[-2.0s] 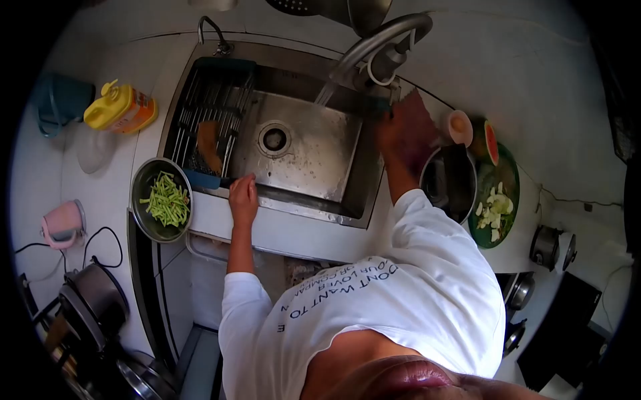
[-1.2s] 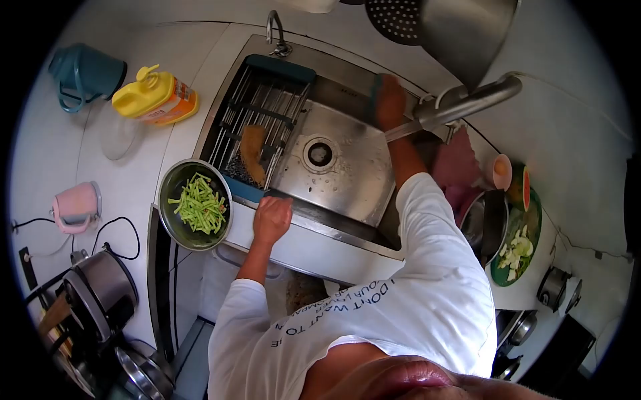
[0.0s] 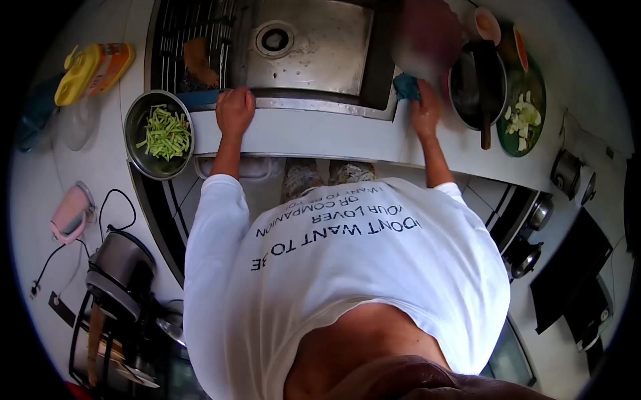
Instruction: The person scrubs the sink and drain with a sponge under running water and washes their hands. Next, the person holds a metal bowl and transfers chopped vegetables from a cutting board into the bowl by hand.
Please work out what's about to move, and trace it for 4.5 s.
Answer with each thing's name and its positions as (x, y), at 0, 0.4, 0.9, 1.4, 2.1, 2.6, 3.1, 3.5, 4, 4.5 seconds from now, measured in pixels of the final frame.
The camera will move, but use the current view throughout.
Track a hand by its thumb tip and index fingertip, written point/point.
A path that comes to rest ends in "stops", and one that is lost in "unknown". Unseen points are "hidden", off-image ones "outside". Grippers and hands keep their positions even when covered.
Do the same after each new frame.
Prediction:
blue cleaning cloth: (406, 87) (360, 107) (270, 116) (236, 35) outside outside (274, 41) (308, 91) outside (314, 3)
left hand: (249, 92)/(248, 89) (249, 94)/(249, 87) (225, 95)/(227, 86) (211, 135)/(212, 128) (228, 120)/(220, 104) (224, 123)/(217, 108) (176, 166)/(187, 153) (201, 154)/(204, 149) (274, 28)/(277, 27) (325, 10)/(316, 9)
right hand: (418, 98)/(421, 80) (379, 110)/(379, 101) (290, 114)/(277, 110) (234, 154)/(222, 152) outside outside (203, 127)/(188, 123) (311, 109)/(300, 99) outside (325, 12)/(301, 11)

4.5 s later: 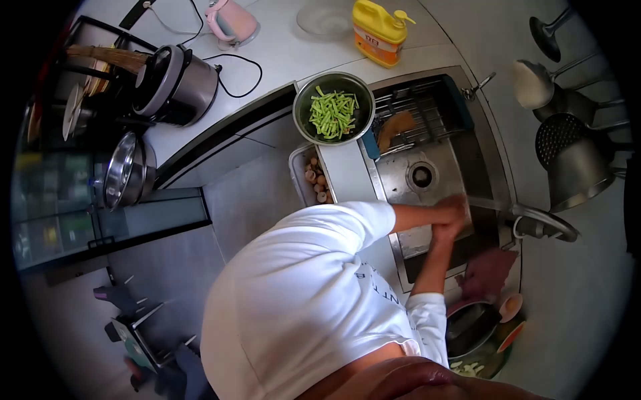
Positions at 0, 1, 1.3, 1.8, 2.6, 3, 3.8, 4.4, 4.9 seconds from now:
blue cleaning cloth: (466, 198) (450, 210) (443, 206) (444, 199) (413, 205) (423, 239) (433, 289) (433, 309) (433, 309)
brown sponge: (395, 129) (395, 129) (395, 129) (395, 129) (395, 129) (395, 129) (395, 129) (402, 120) (476, 235)
left hand: (465, 209)/(462, 201) (468, 195)/(467, 171) (449, 210)/(450, 198) (409, 204)/(410, 198) (448, 188)/(443, 177) (405, 202)/(406, 199) (372, 181)/(381, 177) (373, 179)/(386, 172) (373, 178)/(385, 173)
right hand: (464, 210)/(459, 194) (469, 206)/(470, 195) (461, 196)/(457, 195) (470, 193)/(466, 197) (436, 211)/(436, 201) (437, 213)/(436, 213) (435, 294)/(441, 291) (394, 116)/(407, 113) (481, 233)/(482, 237)

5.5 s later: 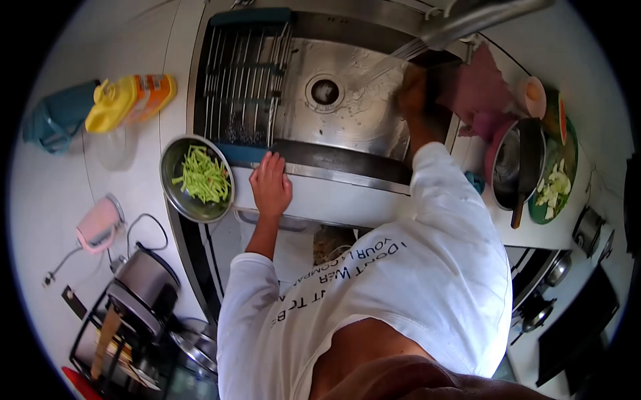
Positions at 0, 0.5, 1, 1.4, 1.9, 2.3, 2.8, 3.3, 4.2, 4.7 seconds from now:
brown sponge: (409, 85) (393, 141) (391, 103) hidden hidden hidden (300, 107) (310, 112) (350, 99) (400, 117)
right hand: (403, 84)/(409, 75) (385, 140)/(385, 130) (396, 95)/(404, 91) (292, 55)/(292, 46) (264, 48)/(266, 39) (245, 105)/(241, 100) (310, 100)/(307, 100) (313, 105)/(308, 104) (343, 100)/(353, 94) (398, 101)/(408, 96)

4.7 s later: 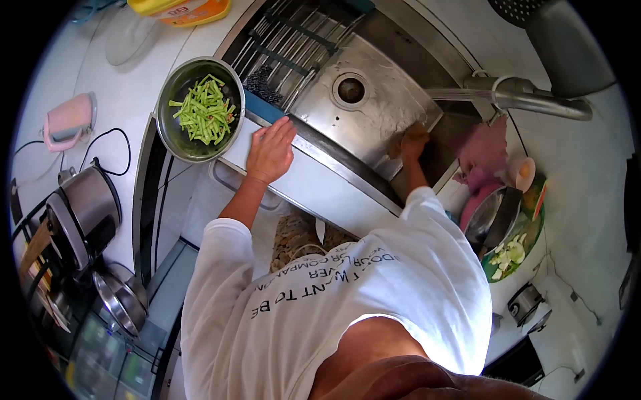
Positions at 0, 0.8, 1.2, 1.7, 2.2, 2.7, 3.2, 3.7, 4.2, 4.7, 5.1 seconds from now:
brown sponge: (404, 142) (339, 145) (321, 102) (355, 135) (383, 166) (356, 103) (387, 92) (369, 92) (349, 93) (410, 132) (378, 110)
right hand: (409, 128)/(420, 128) (344, 148)/(343, 141) (324, 103)/(325, 97) (299, 60)/(304, 63) (387, 165)/(389, 161) (370, 104)/(369, 102) (391, 83)/(398, 80) (324, 40)/(326, 32) (359, 103)/(359, 99) (409, 122)/(418, 119) (390, 107)/(399, 103)

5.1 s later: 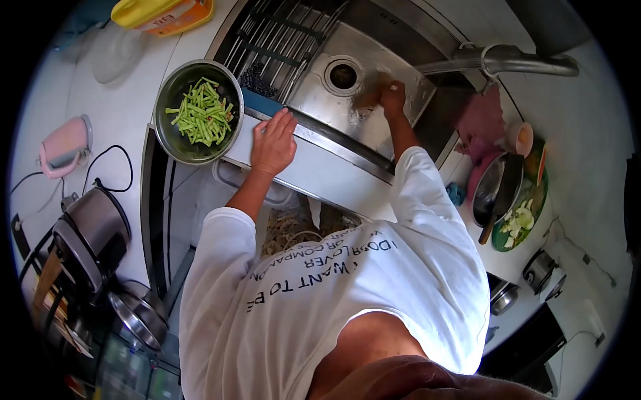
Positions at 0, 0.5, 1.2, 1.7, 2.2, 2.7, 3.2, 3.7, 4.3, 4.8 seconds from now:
brown sponge: (372, 92) (391, 72) (380, 103) (325, 74) (266, 51) stops
round metal sink strainer: (343, 76) (343, 76) (343, 76) (343, 76) (343, 76) (343, 76) (343, 76) (343, 77) (367, 126) (259, 214)
left hand: (290, 136)/(295, 121) (340, 112)/(337, 99) (397, 62)/(379, 49) (336, 136)/(337, 125) (301, 151)/(305, 135) (300, 150)/(304, 134) (300, 149)/(303, 131) (299, 149)/(302, 131) (297, 155)/(299, 141) (220, 224)/(222, 220)
right hand: (384, 88)/(391, 83) (405, 74)/(410, 67) (411, 92)/(401, 81) (374, 35)/(371, 47) (419, 89)/(415, 85) (498, 85)/(491, 85) (342, 97)/(343, 93) (342, 98)/(346, 91) (374, 150)/(373, 149) (273, 235)/(274, 236)

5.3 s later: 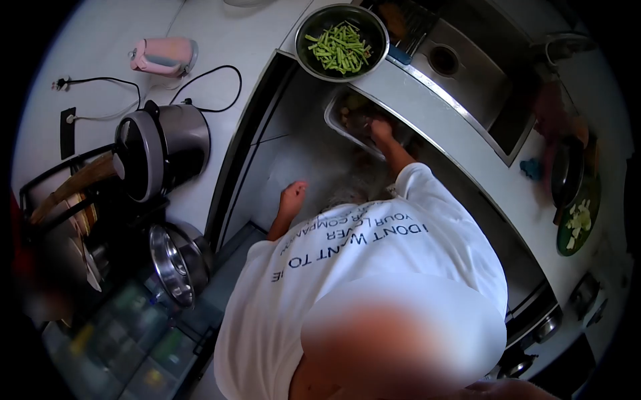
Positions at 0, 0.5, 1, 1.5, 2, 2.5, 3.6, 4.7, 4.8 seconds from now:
round metal sink strainer: (361, 122) (338, 106) (340, 114) (421, 101) (470, 88) (448, 59) stops
left hand: (302, 189)/(304, 185) (303, 189)/(305, 186) (302, 187)/(301, 183) (366, 120)/(371, 121) (423, 116)/(425, 115) (421, 140)/(421, 137) (415, 147)/(414, 142) (347, 161)/(349, 155) (361, 155)/(362, 146)
right hand: (365, 127)/(368, 128) (350, 108)/(353, 115) (353, 117)/(360, 124) (443, 124)/(441, 118) (481, 97)/(479, 95) (455, 72)/(453, 70) (490, 89)/(490, 91) (368, 148)/(364, 131) (381, 160)/(374, 140)

